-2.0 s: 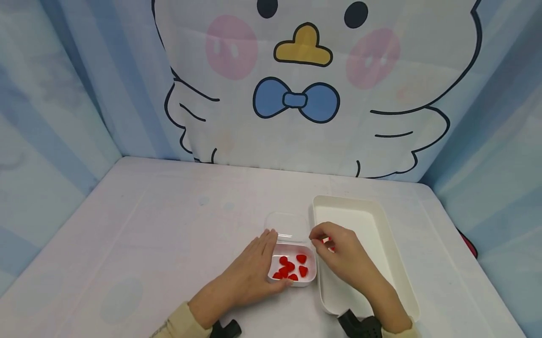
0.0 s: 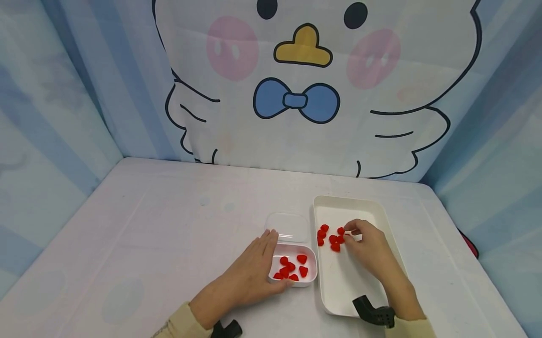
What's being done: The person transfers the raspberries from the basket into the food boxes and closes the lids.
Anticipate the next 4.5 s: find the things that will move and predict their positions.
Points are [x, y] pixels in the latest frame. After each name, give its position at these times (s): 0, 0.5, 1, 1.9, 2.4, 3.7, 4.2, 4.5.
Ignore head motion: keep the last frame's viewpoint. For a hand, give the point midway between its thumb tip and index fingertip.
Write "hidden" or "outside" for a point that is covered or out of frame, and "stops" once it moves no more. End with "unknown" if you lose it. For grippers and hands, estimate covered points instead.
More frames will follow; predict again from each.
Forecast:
right hand: [345, 232] [342, 236] [343, 236] [346, 240] [346, 241] [342, 235] [337, 234] [333, 234]

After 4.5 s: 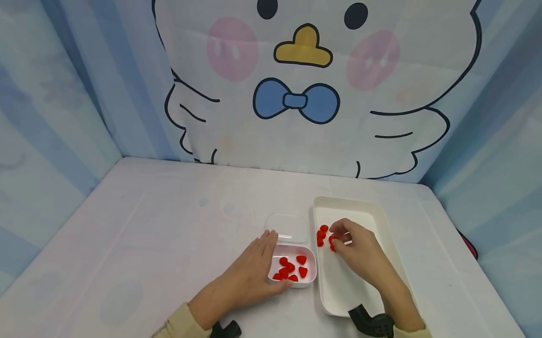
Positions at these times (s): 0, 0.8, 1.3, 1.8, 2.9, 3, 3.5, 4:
red raspberry: hidden [320, 239] [314, 242] [302, 251] [299, 268] stops
right hand: [333, 235] [319, 238] [312, 241] [299, 251] [296, 253] [299, 250] [315, 238] [326, 232]

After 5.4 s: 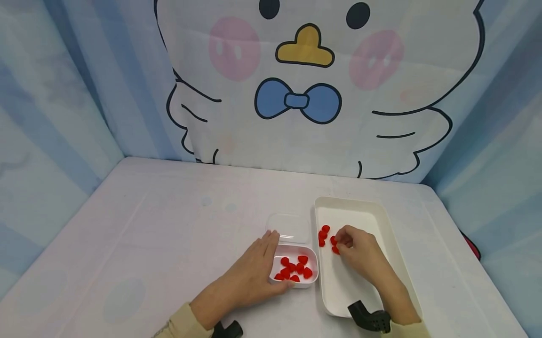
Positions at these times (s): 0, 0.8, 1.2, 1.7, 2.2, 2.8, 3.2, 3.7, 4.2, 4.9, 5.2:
red raspberry: [335, 250] [334, 250] [332, 249] [328, 246] [316, 243] [300, 250] [294, 254] [283, 263] [272, 272] stops
right hand: [338, 243] [336, 248] [334, 246] [329, 243] [319, 244] [302, 249] [294, 253] [288, 255] [298, 248] [326, 232] [335, 228]

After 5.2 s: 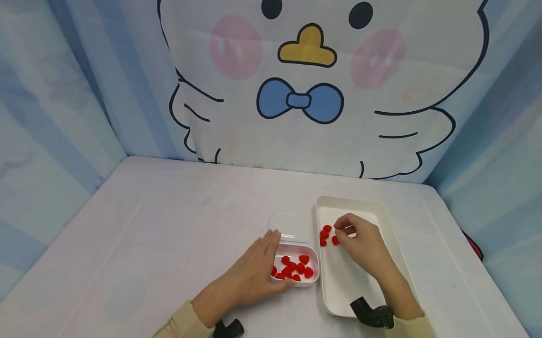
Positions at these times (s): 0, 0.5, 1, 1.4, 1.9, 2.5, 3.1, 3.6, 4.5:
red raspberry: [343, 232] [343, 232] [343, 232] [342, 231] [341, 229] [340, 227] [333, 226] [322, 231] [294, 250]
right hand: [337, 228] [347, 221] [344, 224] [342, 227] [343, 227] [341, 224] [335, 223] [324, 227] [294, 245]

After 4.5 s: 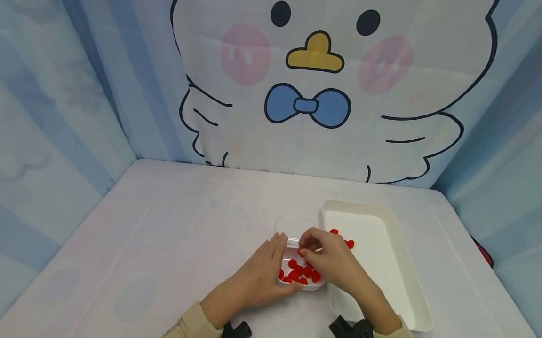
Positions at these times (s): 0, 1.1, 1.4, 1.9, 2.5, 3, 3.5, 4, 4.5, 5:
red raspberry: [302, 253] [284, 261] stops
right hand: [301, 248] [290, 261] [294, 258] [311, 244] [335, 234] [347, 235] [353, 237] stops

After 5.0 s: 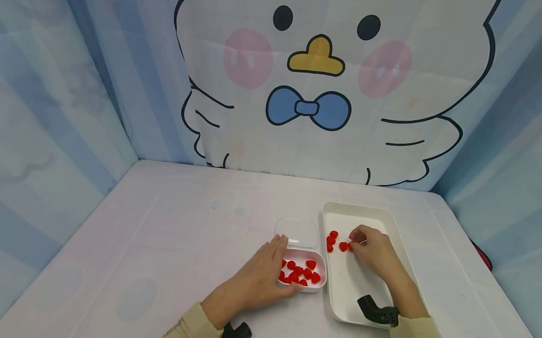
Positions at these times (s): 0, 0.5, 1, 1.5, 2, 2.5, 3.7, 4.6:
red raspberry: [351, 247] [350, 242] [339, 240] [326, 248] [313, 254] [303, 260] [286, 271] [286, 271]
right hand: [352, 241] [352, 238] [342, 236] [327, 243] [314, 250] [304, 256] [311, 250] [341, 237]

